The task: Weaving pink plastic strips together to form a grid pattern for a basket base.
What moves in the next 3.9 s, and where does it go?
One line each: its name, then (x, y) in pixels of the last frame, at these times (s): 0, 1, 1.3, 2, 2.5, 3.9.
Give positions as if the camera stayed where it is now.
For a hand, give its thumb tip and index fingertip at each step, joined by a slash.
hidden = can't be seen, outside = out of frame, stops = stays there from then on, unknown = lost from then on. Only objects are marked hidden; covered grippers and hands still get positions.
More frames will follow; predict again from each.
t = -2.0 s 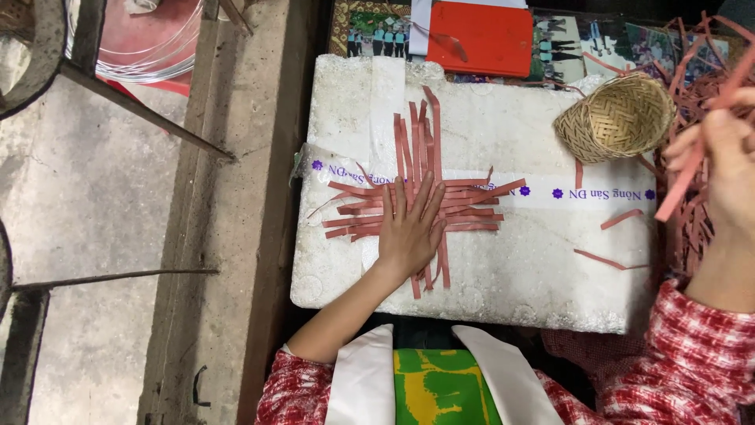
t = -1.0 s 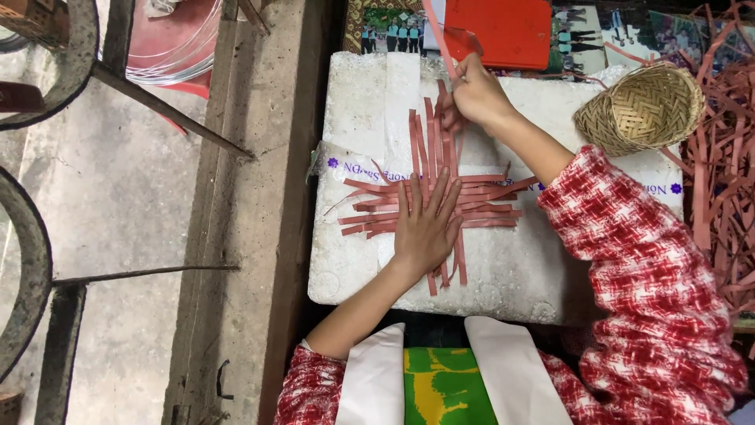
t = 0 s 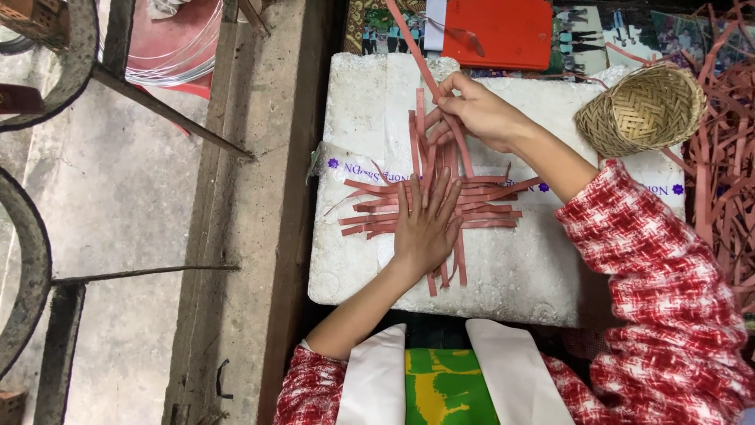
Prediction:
pink plastic strip: (436, 92) (436, 158) (434, 168) (436, 172) stops
right hand: (439, 99)/(440, 103) (459, 160)/(459, 158) (459, 164)/(457, 163) (467, 168)/(467, 172) (454, 174)/(456, 172) outside/(745, 205)

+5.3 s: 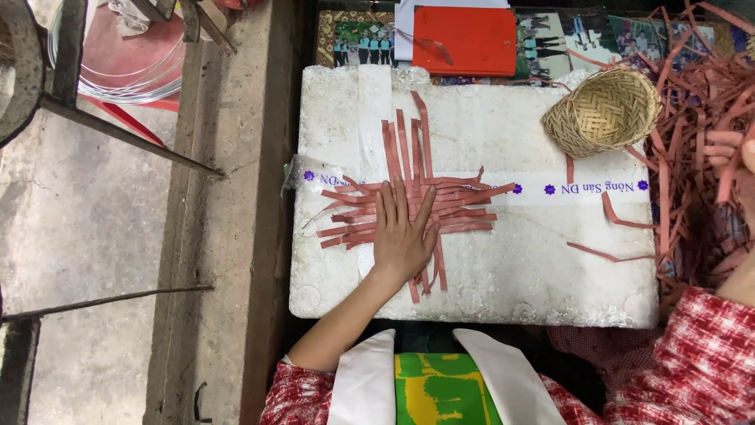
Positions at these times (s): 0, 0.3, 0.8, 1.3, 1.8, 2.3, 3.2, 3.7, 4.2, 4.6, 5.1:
pink plastic strip: (734, 159) (560, 117) (445, 83) (457, 101) (395, 106) (402, 121) (409, 146) (394, 125) (408, 128) (397, 149) (411, 167)
right hand: (722, 161)/(703, 146) (564, 141)/(551, 127) (446, 108)/(440, 109) (460, 147)/(453, 144) (408, 122)/(400, 122) (412, 127)/(398, 130) (436, 140)/(431, 141) (422, 133)/(412, 135) (425, 137)/(423, 139) (419, 148)/(423, 150) (438, 166)/(442, 167)

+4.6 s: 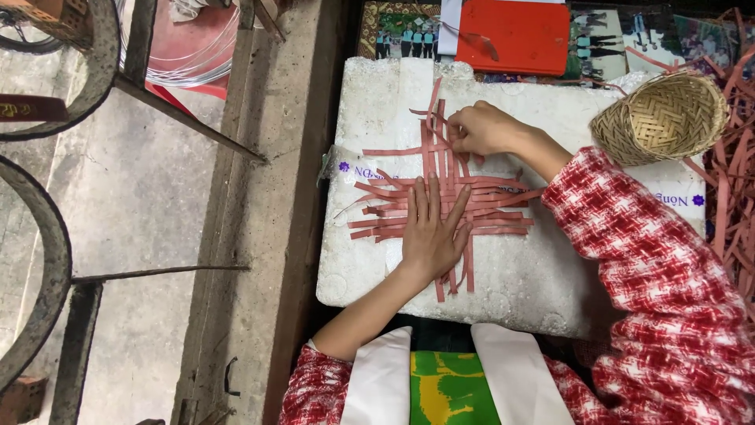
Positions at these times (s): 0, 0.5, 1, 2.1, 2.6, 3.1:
pink plastic strip: (434, 148) (447, 167) (447, 175) stops
left hand: (470, 224)/(466, 187) (470, 223)/(467, 185) (471, 224)/(467, 185) (472, 231)/(443, 180) stops
right hand: (456, 148)/(460, 150) (475, 168)/(479, 169) (476, 170)/(479, 172) (480, 174)/(478, 176) (515, 170)/(516, 151) outside

